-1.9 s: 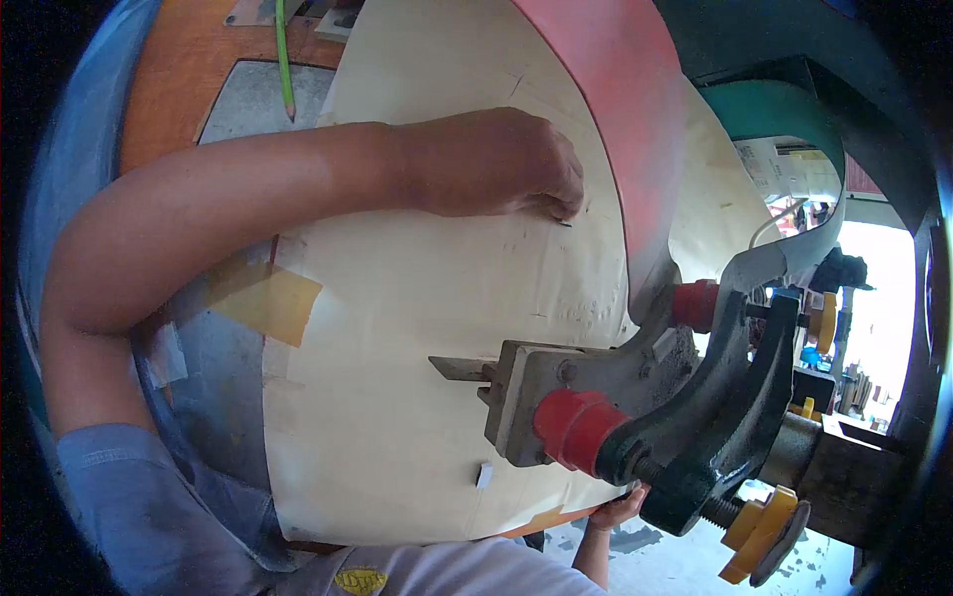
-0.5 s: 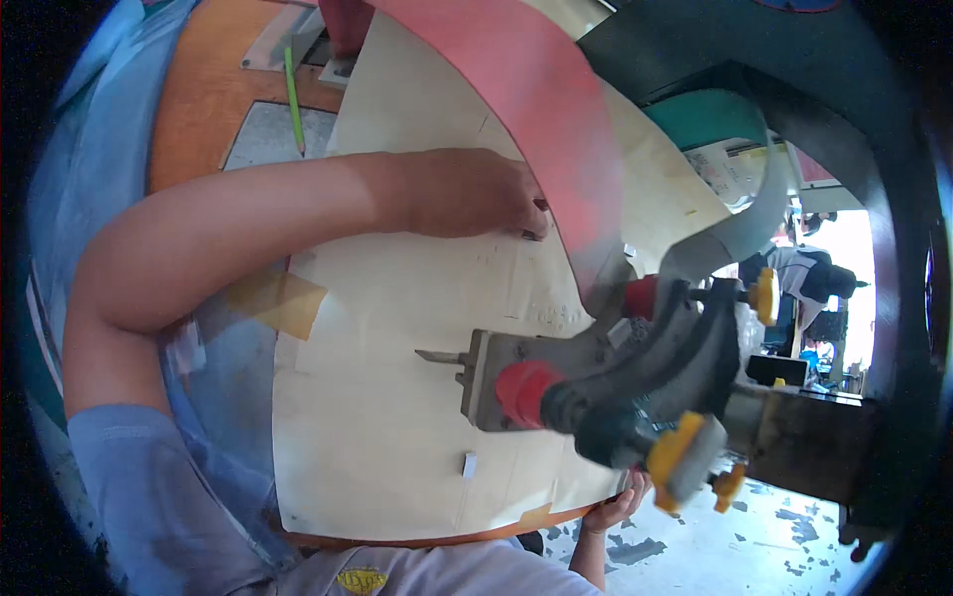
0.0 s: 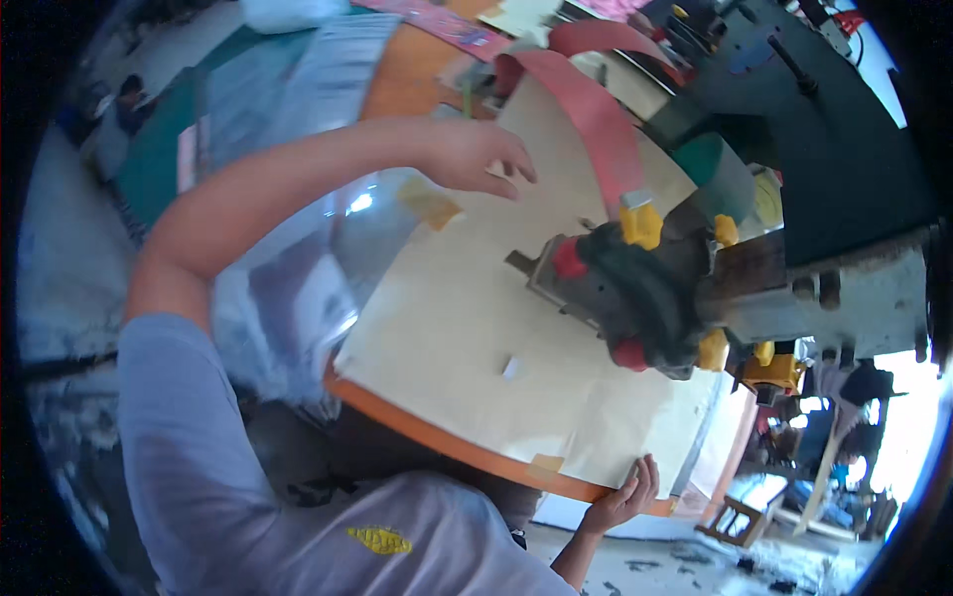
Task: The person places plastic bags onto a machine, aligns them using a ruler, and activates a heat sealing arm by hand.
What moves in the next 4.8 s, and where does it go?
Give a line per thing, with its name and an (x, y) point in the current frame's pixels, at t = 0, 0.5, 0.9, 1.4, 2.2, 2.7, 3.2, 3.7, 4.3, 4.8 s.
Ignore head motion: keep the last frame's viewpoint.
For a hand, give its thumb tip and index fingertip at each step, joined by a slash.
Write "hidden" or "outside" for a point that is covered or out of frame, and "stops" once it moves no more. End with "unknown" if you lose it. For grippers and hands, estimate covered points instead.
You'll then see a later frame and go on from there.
clear plastic bag: hidden (264, 222) (353, 421) (465, 453) (528, 450) (532, 432) (548, 402) (543, 397) stops
left hand: (506, 194)/(521, 170) (301, 288)/(281, 244) (402, 484)/(420, 459) (477, 473)/(493, 426) (494, 441)/(505, 378) (524, 442)/(535, 389) (529, 421)/(538, 370) (483, 451)/(494, 409) (482, 448)/(496, 407) (480, 456)/(490, 415)
right hand: (637, 475)/(637, 458) (626, 459)/(633, 444) (540, 467)/(494, 446) (523, 486)/(542, 451) (562, 495)/(584, 465) (517, 476)/(567, 452) (543, 438)/(570, 405) (546, 438)/(571, 400) (547, 439)/(574, 398) (541, 447)/(569, 405)

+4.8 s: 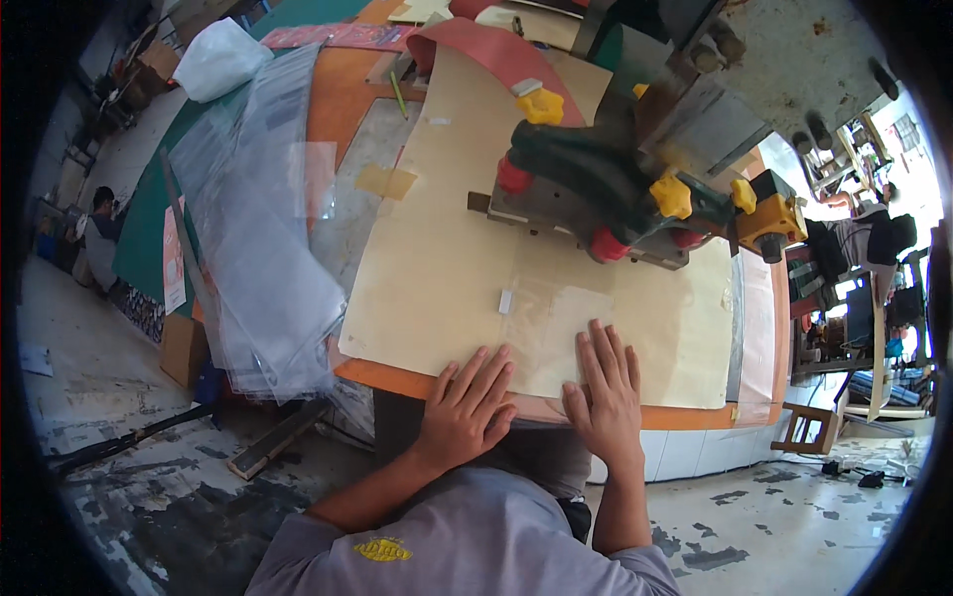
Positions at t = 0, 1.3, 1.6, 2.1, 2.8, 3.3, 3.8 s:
clear plastic bag: (551, 323) (553, 320) (564, 318) (583, 314) (572, 301) (566, 309) (553, 308)
left hand: (510, 406)/(507, 360) (511, 402)/(510, 357) (519, 415)/(518, 371) (524, 427)/(529, 381) (519, 416)/(524, 367) (514, 414)/(521, 368) (505, 392)/(512, 348)
right hand: (569, 380)/(584, 329) (572, 376)/(586, 326) (578, 382)/(593, 333) (585, 389)/(607, 344) unknown

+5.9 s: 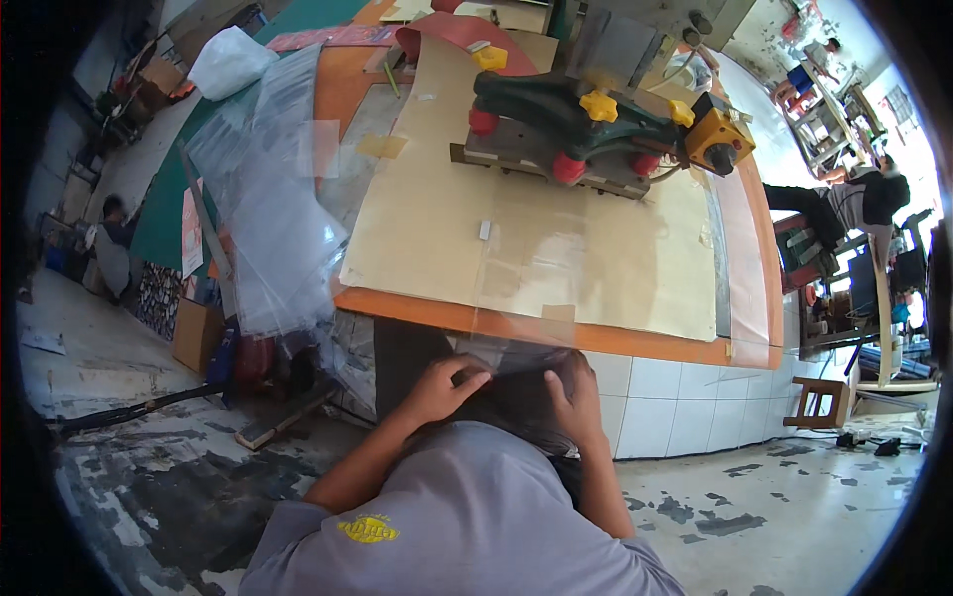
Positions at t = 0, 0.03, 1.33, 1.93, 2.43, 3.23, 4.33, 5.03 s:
clear plastic bag: (529, 280) (528, 280) (578, 345) (465, 309) (483, 254) (468, 249) (470, 261) (474, 263)
long steel ruler: (204, 210) (204, 210) (204, 210) (204, 210) (204, 210) (186, 219) (481, 270) (478, 270)
left hand: (485, 372)/(482, 361) (485, 375)/(484, 368) (546, 291)/(546, 245) (373, 240)/(312, 205) (350, 224)/(307, 194) (188, 237)/(198, 239) (426, 268)/(397, 228) (429, 270)/(395, 232)
right hand: (552, 368)/(566, 348) (549, 370)/(563, 349) (650, 383)/(597, 359) (603, 419)/(600, 399) (668, 275)/(659, 263) (618, 295)/(620, 268) (612, 301)/(618, 310) (605, 303)/(613, 313)

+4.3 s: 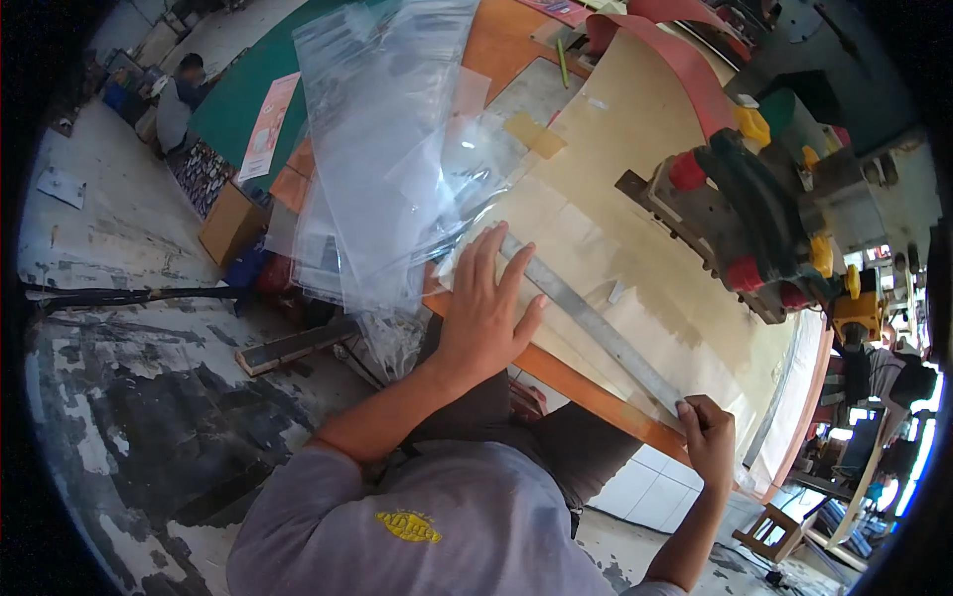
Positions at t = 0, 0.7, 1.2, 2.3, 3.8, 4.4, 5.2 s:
clear plastic bag: (581, 305) (582, 308) (598, 318) (642, 368) (642, 367) (650, 358) (622, 334)
long steel ruler: (591, 323) (587, 320) (605, 331) (661, 393) (661, 393) (667, 388) (634, 355)
left hand: (538, 296)/(528, 241) (540, 300)/(521, 242) (529, 296)/(520, 239) (482, 258)/(485, 213) (487, 260)/(486, 214) (492, 258)/(488, 211) (522, 279)/(512, 229)
right hand: (683, 400)/(681, 408) (676, 399)/(677, 409) (680, 423)/(695, 406) (670, 447)/(700, 431) (674, 448)/(694, 430) (687, 445)/(711, 433) (695, 430)/(713, 418)

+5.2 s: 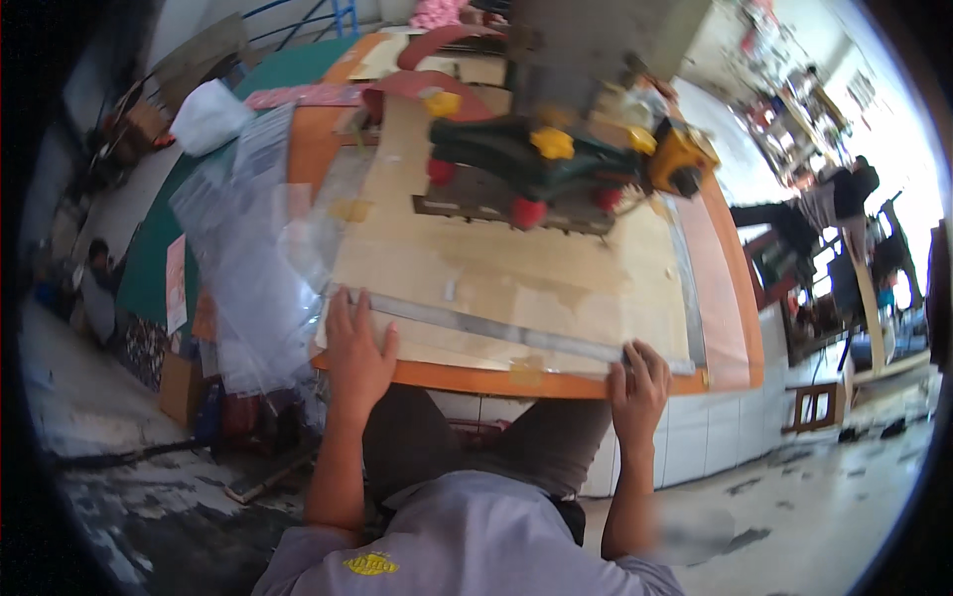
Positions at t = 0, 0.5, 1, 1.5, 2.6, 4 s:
clear plastic bag: (484, 320) (461, 307) (487, 308) (483, 308) (484, 308) (463, 308)
long steel ruler: (494, 329) (475, 319) (500, 317) (494, 315) (496, 318) (484, 316)
right hand: (618, 363)/(629, 343) (625, 358)/(632, 337) (628, 356)/(634, 337) (626, 357)/(633, 337) (627, 356)/(633, 335) (644, 354)/(647, 339)

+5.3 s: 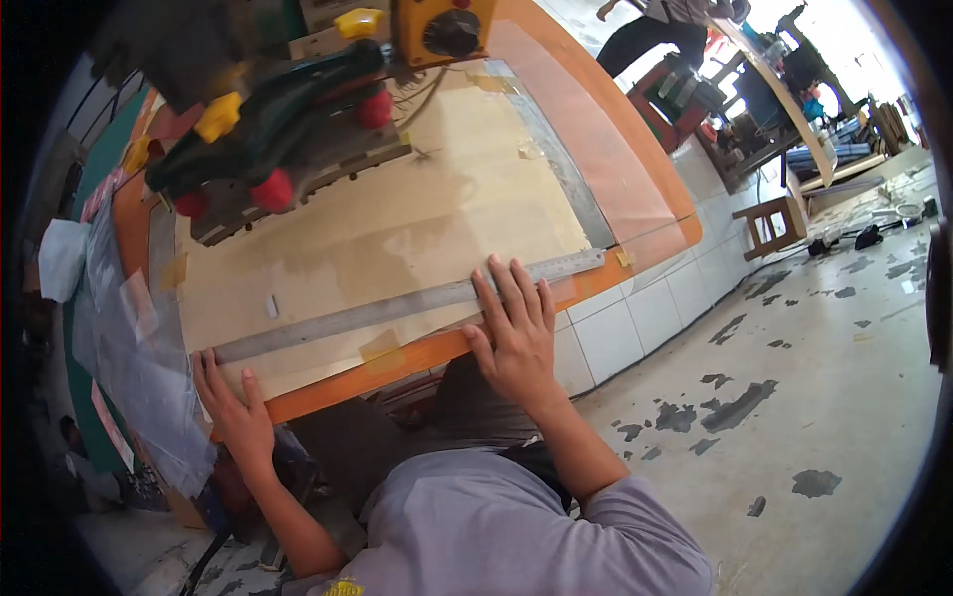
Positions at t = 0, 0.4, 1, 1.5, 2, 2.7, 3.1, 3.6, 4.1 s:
right hand: (465, 322)/(480, 267) (457, 327)/(472, 271) (455, 326)/(471, 271) (460, 322)/(473, 268) (471, 315)/(476, 268) (479, 303)/(476, 268) stops

